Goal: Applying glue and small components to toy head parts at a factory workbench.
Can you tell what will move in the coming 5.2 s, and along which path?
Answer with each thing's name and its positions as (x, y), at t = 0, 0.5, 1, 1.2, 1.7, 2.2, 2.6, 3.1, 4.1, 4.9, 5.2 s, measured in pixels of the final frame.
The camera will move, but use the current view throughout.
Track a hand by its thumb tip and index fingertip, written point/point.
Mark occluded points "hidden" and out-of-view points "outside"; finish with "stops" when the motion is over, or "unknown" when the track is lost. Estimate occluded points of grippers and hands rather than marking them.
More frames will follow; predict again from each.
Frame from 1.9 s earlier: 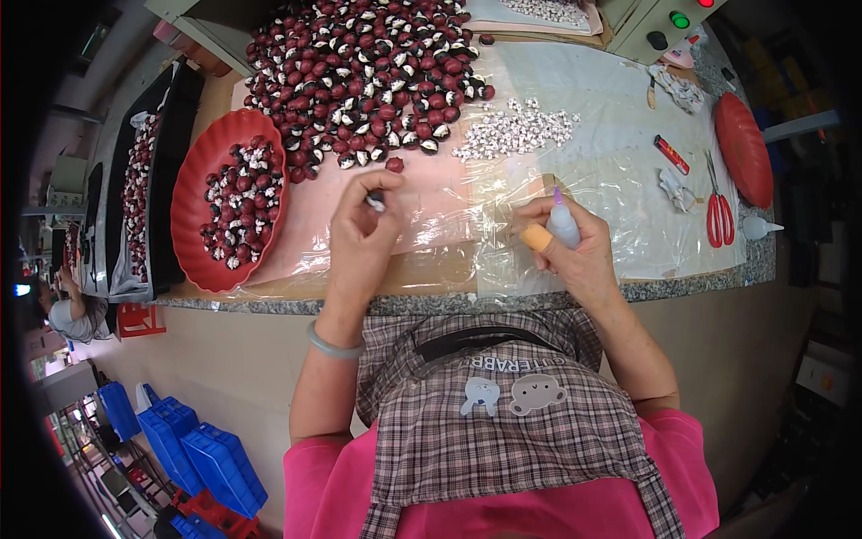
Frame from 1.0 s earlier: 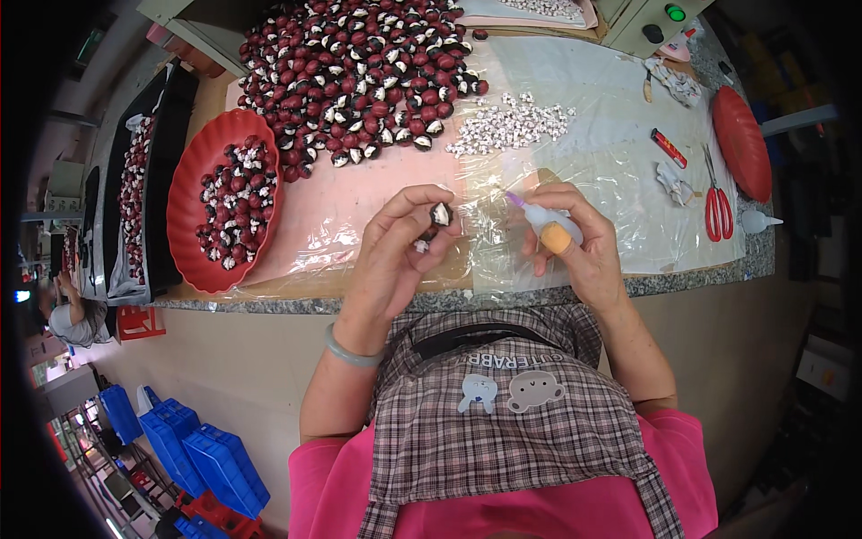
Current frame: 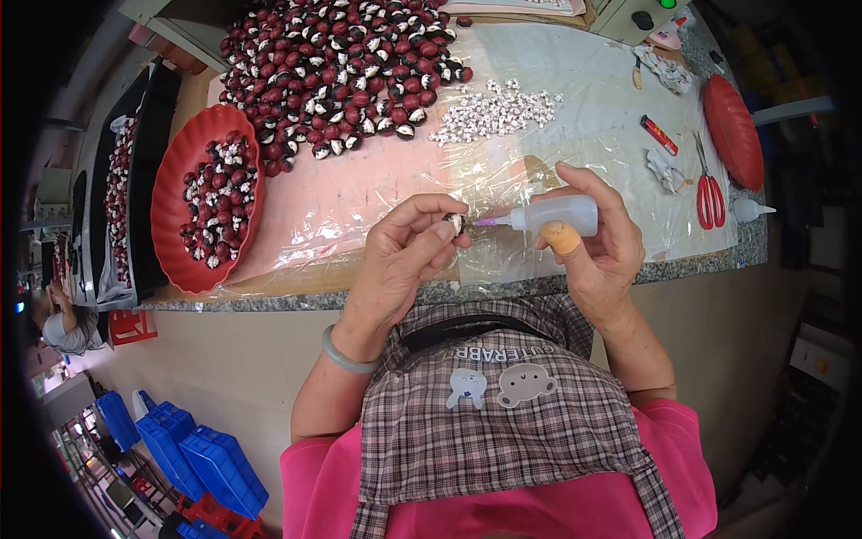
glue bottle with purple nozzle: (556, 216) (556, 222) (592, 145) (579, 129) (559, 129) (548, 130) (545, 180) (526, 221) (546, 213) (548, 217) (553, 200)
small white toy component: hidden hidden hidden hidden hidden hidden (500, 191) (472, 224) hidden hidden hidden
left hand: (448, 225)/(460, 206) (454, 225)/(466, 206) (440, 219)/(447, 202) (441, 217)/(448, 199) (441, 216)/(450, 201) (442, 219)/(449, 202) (444, 222)/(450, 198) (463, 236)/(468, 209) (402, 146)/(396, 127) (418, 158)/(423, 142) (421, 172)/(419, 171)
right hand: (542, 228)/(559, 168) (534, 238)/(556, 182) (580, 155)/(583, 128) (560, 137)/(561, 118) (546, 138)/(551, 125) (540, 138)/(543, 119) (521, 205)/(506, 183) (492, 230)/(496, 219) (508, 223)/(507, 201) (525, 232)/(512, 208) (545, 211)/(541, 188)

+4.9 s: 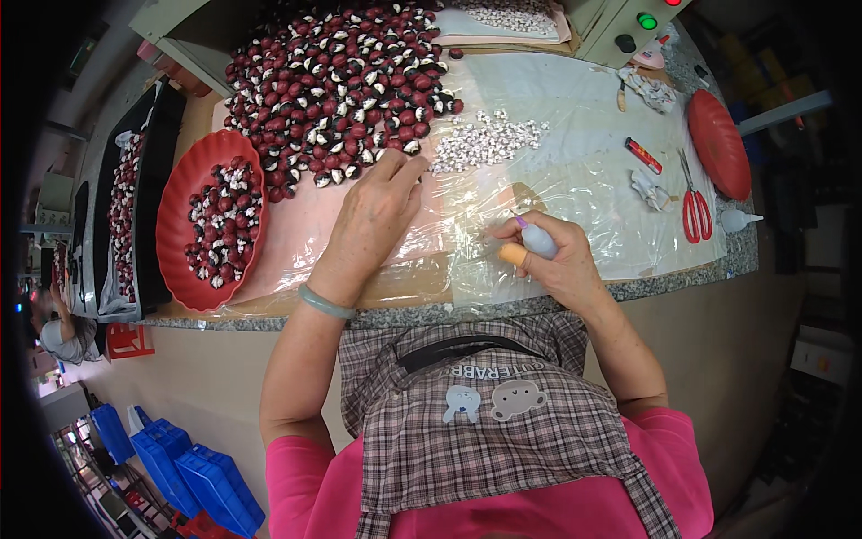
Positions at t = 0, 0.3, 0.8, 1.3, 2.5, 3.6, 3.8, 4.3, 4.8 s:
glue bottle with purple nozzle: (536, 240) (540, 224) (550, 217) (551, 236) (556, 246) (556, 155) (549, 207) (525, 249) (519, 267)
maroon, black and white toy head: hidden hidden (447, 243) (451, 251) (457, 253) (446, 242) (453, 244) (459, 252) (459, 263)
small white toy component: hidden hidden hidden hidden hidden hidden (502, 214) (474, 255) (467, 263)
left hand: (414, 186)/(418, 172) (416, 201)/(414, 199) (432, 233)/(463, 232) (453, 260)/(461, 240) (453, 259)/(466, 243) (444, 247)/(456, 230) (450, 245)/(459, 224) (460, 260)/(467, 238) (462, 270)/(467, 248)
right hand: (514, 255)/(502, 232) (532, 234)/(528, 212) (545, 221)/(544, 195) (546, 241)/(555, 188) (536, 260)/(554, 212) (535, 166)/(537, 158) (512, 217)/(509, 212) (486, 259)/(484, 246) (481, 270)/(481, 261)

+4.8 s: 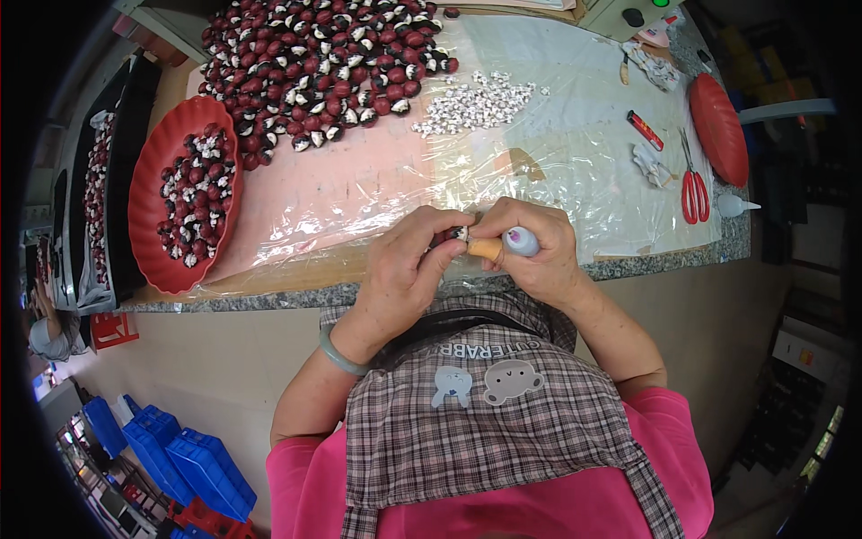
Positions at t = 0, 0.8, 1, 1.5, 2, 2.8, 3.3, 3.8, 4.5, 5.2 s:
glue bottle with purple nozzle: (520, 241) (548, 219) (553, 222) (547, 202) (562, 198) (550, 219) (574, 152) (533, 104) (519, 198) (517, 226)
maroon, black and white toy head: (400, 106) hidden hidden hidden (446, 215) (453, 223) (431, 210) (433, 208) (453, 217) (459, 227)
left hand: (458, 243)/(463, 219) (384, 125)/(401, 103) (408, 114)/(420, 100) (411, 191)/(411, 162) (438, 224)/(449, 197) (451, 229)/(458, 203) (428, 218)/(434, 194) (427, 216)/(436, 192) (452, 229)/(454, 197) (458, 238)/(462, 209)
right hand: (478, 243)/(479, 233) (506, 226)/(504, 201) (513, 228)/(511, 203) (540, 207)/(536, 181) (550, 205)/(560, 159) (533, 230)/(552, 168) (564, 167)/(562, 127) (521, 113)/(527, 102) (483, 216)/(482, 209) (480, 228)/(483, 225)

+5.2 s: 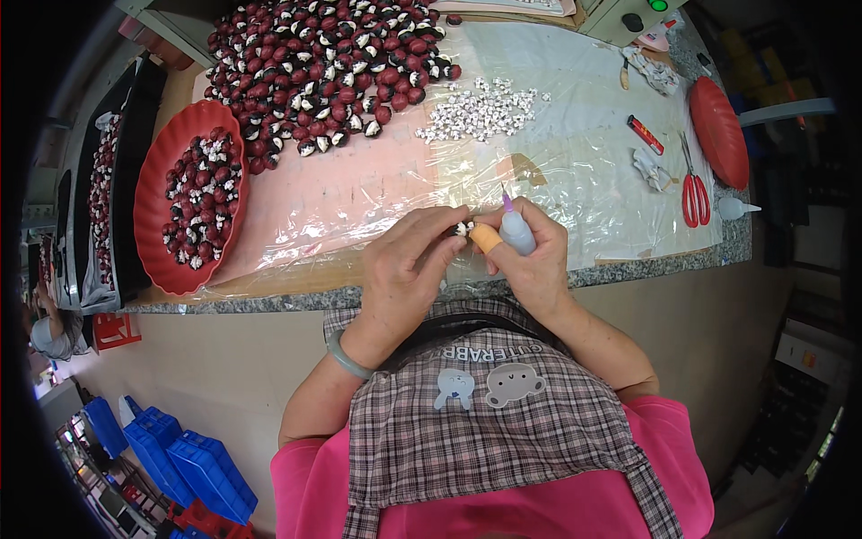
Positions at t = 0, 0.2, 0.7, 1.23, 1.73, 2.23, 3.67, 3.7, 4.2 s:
glue bottle with purple nozzle: (516, 229) (513, 240) (525, 213) (532, 205) (556, 199) (562, 203) (558, 149) (556, 144) (527, 145)
maroon, black and white toy head: (372, 129) (372, 129) (372, 129) (403, 166) (436, 206) (449, 219) (434, 220) stops
left hand: (457, 241)/(460, 213) (456, 242)/(456, 217) (359, 156)/(366, 134) (374, 153)/(381, 130) (429, 203)/(441, 181) (436, 225)/(451, 200) (425, 227)/(438, 202) stops
right hand: (479, 231)/(482, 228) (473, 236)/(477, 236) (487, 225)/(485, 203) (516, 219)/(521, 188) (545, 203)/(545, 173) (559, 206)/(567, 156) (537, 155)/(540, 132) (534, 149)/(536, 126) (510, 158)/(515, 144)

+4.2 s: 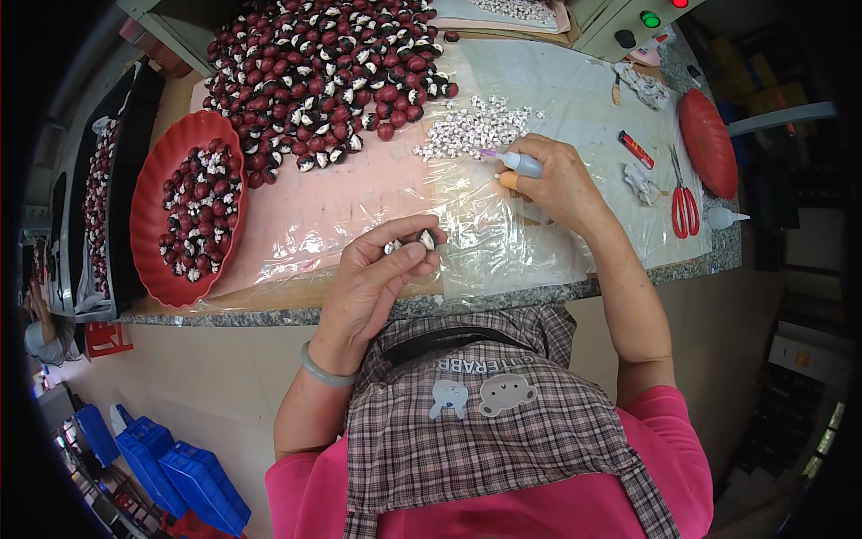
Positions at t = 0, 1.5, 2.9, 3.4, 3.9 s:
glue bottle with purple nozzle: (521, 163) (508, 240) (532, 235) (528, 226) (543, 231)
maroon, black and white toy head: (427, 240) (451, 247) hidden hidden hidden
maroon, black and white toy head: hidden hidden hidden (409, 223) (443, 244)
left hand: (418, 246)/(430, 219) (452, 258)/(457, 233) (327, 179)/(332, 159) (396, 221)/(409, 201) (431, 249)/(437, 228)
right hand: (505, 175)/(510, 161) (470, 252)/(475, 242) (496, 244)/(496, 227) (522, 227)/(515, 204) (537, 236)/(545, 186)

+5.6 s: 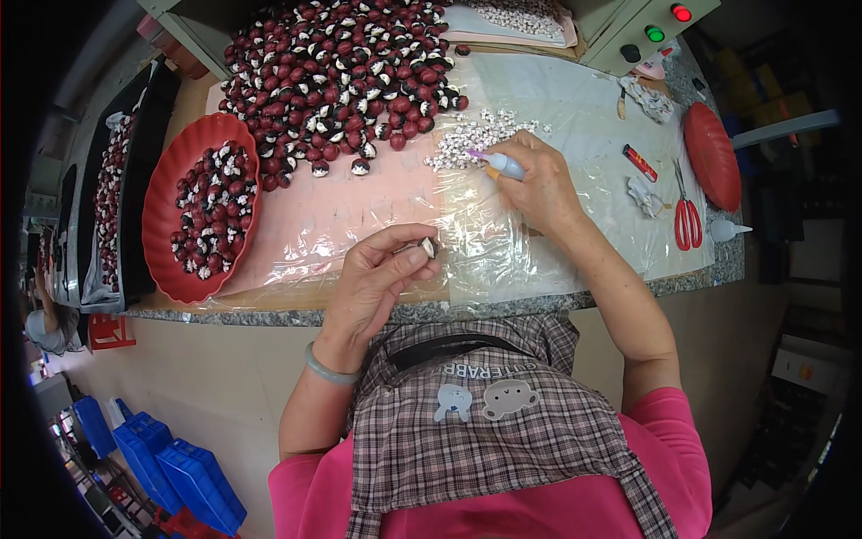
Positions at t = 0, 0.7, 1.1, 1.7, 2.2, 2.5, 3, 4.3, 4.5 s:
glue bottle with purple nozzle: (505, 164) (525, 207) (510, 243) (510, 242) (528, 238) (526, 232) (548, 238) (541, 186) (535, 167)
maroon, black and white toy head: (428, 248) (435, 247) (446, 249) (398, 228) hidden hidden hidden hidden hidden
maroon, black and white toy head: (360, 167) (360, 167) (360, 167) (360, 167) (359, 169) (417, 222) (447, 250) (420, 240) (418, 241)
small white toy component: hidden (474, 226) (454, 248) (405, 229) hidden hidden hidden hidden hidden
left hand: (418, 252)/(429, 229) (431, 253)/(439, 226) (444, 261)/(447, 230) (405, 234)/(408, 210) (365, 174)/(355, 157) (406, 228)/(419, 204) (435, 253)/(446, 232) (412, 244)/(423, 221) (412, 245)/(421, 220)
right hand: (498, 172)/(495, 153) (482, 225)/(480, 217) (469, 253)/(470, 240) (468, 244)/(464, 214) (491, 248)/(494, 217) (521, 240)/(520, 212) (543, 243)/(552, 195) (529, 198)/(526, 168) (507, 181)/(509, 160)

